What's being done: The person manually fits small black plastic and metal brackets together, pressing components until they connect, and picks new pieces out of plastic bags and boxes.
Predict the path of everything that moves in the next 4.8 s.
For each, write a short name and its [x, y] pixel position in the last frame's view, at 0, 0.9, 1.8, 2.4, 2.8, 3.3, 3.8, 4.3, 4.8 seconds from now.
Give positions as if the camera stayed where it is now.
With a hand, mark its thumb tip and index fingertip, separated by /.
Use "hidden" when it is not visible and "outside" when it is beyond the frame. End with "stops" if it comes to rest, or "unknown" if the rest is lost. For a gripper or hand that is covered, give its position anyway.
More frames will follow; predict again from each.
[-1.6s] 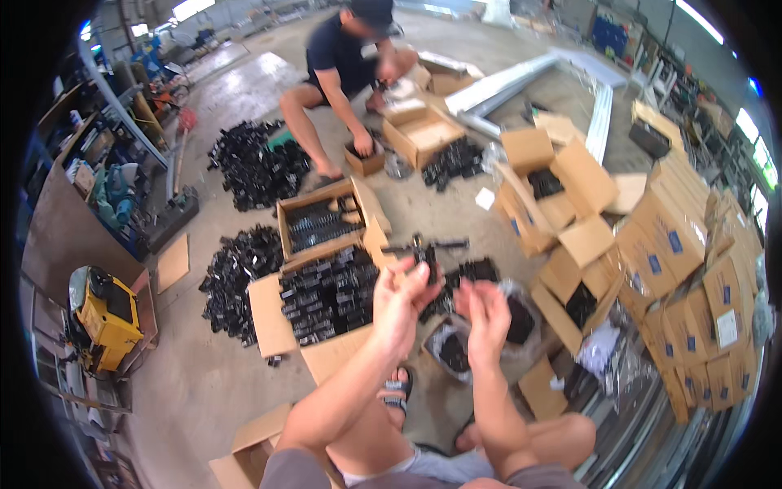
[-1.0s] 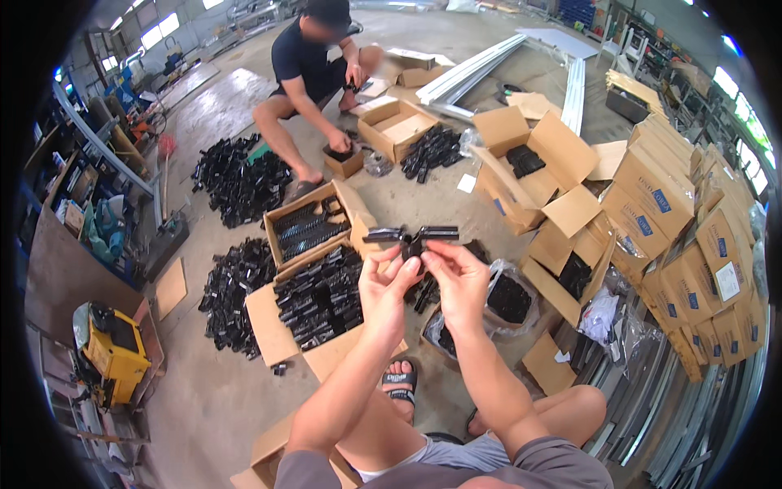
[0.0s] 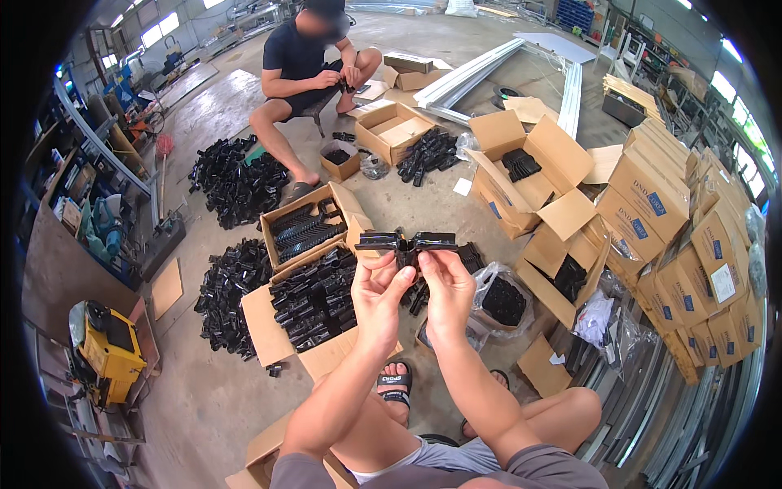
black metal pipe-joint bracket assembly: [407, 246] [411, 249] [418, 251] [428, 261] [409, 282] [384, 271] [373, 266] [381, 266] [406, 258]
black metal bracket half: hidden hidden hidden hidden hidden hidden hidden [478, 280] [458, 279]
left hand: [410, 270]/[392, 260] [416, 274]/[398, 262] [421, 272]/[404, 262] [430, 285]/[414, 274] [411, 304]/[396, 292] [372, 280]/[374, 277] [354, 270]/[362, 267] [365, 269]/[372, 267] [399, 272]/[395, 264]
right hand: [423, 257]/[424, 250] [429, 262]/[430, 256] [432, 263]/[432, 254] [445, 274]/[445, 267] [424, 293]/[423, 291] [451, 296]/[453, 295] [456, 298]/[459, 298] [474, 280]/[476, 281] [496, 271]/[489, 272]

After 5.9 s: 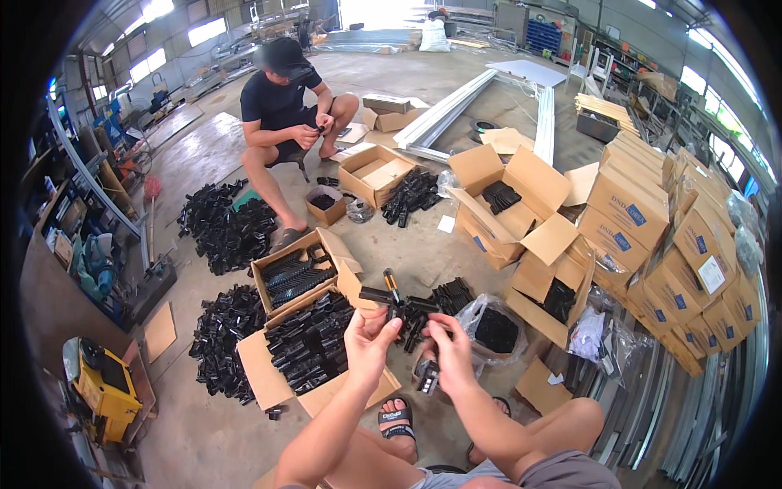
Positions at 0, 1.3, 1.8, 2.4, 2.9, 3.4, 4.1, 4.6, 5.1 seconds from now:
black metal pipe-joint bracket assembly: [397, 306] [526, 337] [550, 332] [512, 310] [503, 328] [500, 338] stops
black metal bracket half: [430, 370] [532, 343] [544, 338] hidden hidden hidden hidden hidden hidden
left hand: [395, 318]/[382, 313] [541, 360]/[520, 329] [542, 351]/[533, 327] [497, 304]/[496, 290] [487, 316]/[487, 301] [482, 321]/[485, 313] [484, 322]/[483, 310] [487, 325]/[482, 309] [490, 330]/[483, 309]
right hand: [432, 325]/[432, 318] [551, 306]/[540, 313] [589, 302]/[578, 304] [535, 320]/[538, 309] [496, 348]/[499, 322] [498, 349]/[498, 335] [496, 348]/[499, 335] [495, 349]/[495, 337] [493, 356]/[499, 338]

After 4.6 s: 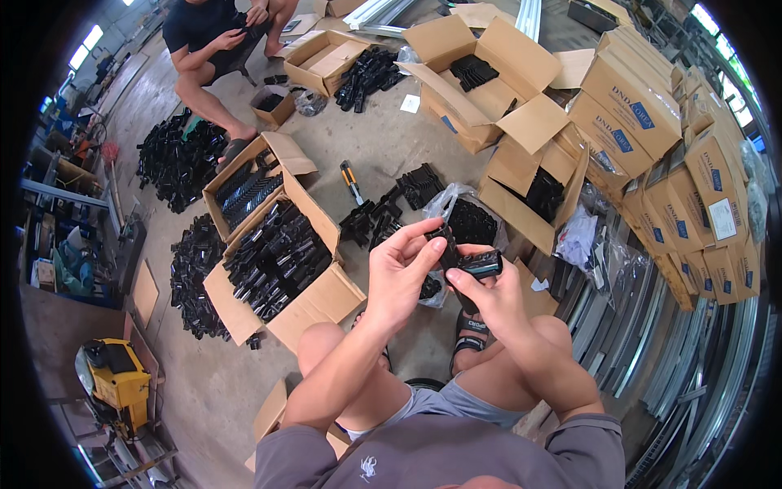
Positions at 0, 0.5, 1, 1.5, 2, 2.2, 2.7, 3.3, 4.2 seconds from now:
black metal pipe-joint bracket assembly: [459, 257] [459, 260] [452, 294] [448, 297] [447, 291] [440, 271] [439, 265] [445, 267] [388, 244]
left hand: [441, 243]/[436, 218] [442, 250]/[437, 219] [424, 315]/[434, 285] [432, 319]/[436, 289] [431, 316]/[433, 284] [425, 305]/[415, 274] [425, 297]/[413, 267] [430, 301]/[419, 271] [384, 271]/[374, 246]
right hand: [454, 273]/[455, 254] [450, 284]/[460, 257] [455, 316]/[458, 288] [457, 319]/[450, 278] [455, 312]/[445, 260] [480, 281]/[486, 212] [469, 262]/[472, 229] [472, 265]/[478, 233] [480, 242]/[481, 240]

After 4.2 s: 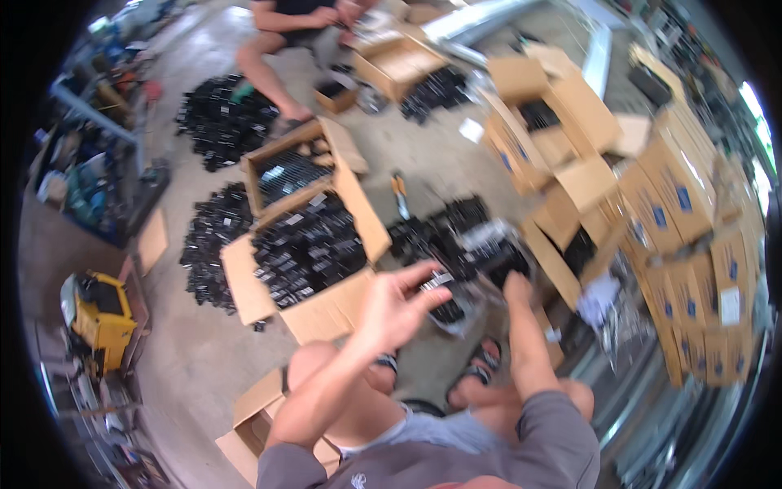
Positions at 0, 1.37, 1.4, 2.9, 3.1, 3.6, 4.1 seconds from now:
black metal pipe-joint bracket assembly: [455, 267] [442, 231] [445, 232] [473, 263] [486, 267] [480, 261] [450, 254]
left hand: [446, 292]/[438, 265] [436, 271]/[440, 252] [439, 273]/[440, 252] [460, 296]/[453, 264] [462, 292]/[453, 260] [457, 276]/[463, 266] [436, 267]/[450, 261]
right hand: [510, 281]/[511, 279] [455, 264]/[459, 253] [456, 266]/[460, 254] [478, 287]/[472, 279] [478, 281]/[473, 276] [470, 279]/[468, 265] [482, 256]/[464, 253]

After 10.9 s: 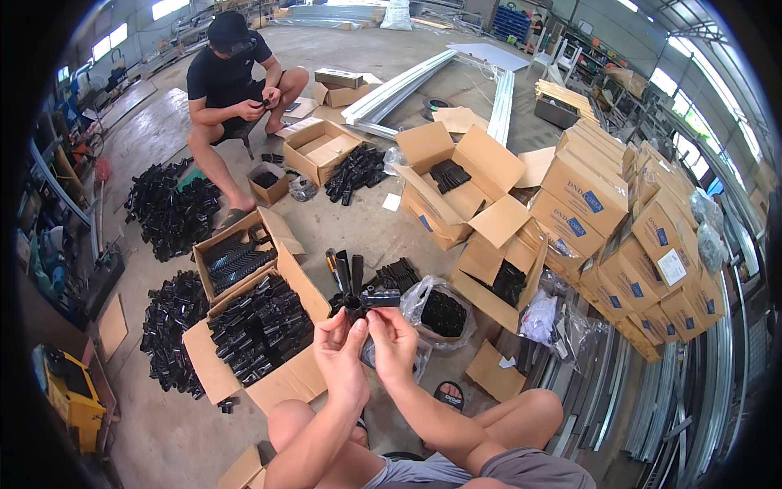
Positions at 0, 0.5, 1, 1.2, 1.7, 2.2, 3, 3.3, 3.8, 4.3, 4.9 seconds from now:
black metal pipe-joint bracket assembly: [356, 296] [355, 292] [380, 300] [391, 311] [389, 325] [382, 331] [377, 338] [374, 339] [368, 341] [374, 337] [375, 334]
left hand: [359, 323]/[344, 317] [358, 321]/[344, 316] [368, 329]/[356, 316] [373, 336]/[366, 317] [397, 348]/[386, 311] [389, 345]/[380, 325] [388, 355]/[379, 333] [386, 353]/[376, 332] [371, 355]/[361, 336] [372, 348]/[366, 329] [371, 348]/[362, 329]
right hand: [370, 316]/[369, 308] [371, 311]/[368, 309] [414, 305]/[415, 273] [409, 312]/[409, 282] [397, 330]/[398, 302] [390, 335]/[393, 307] [386, 341]/[388, 317] [385, 343]/[387, 320] [440, 296]/[436, 295] [438, 320]/[440, 313] [387, 321]/[388, 315]

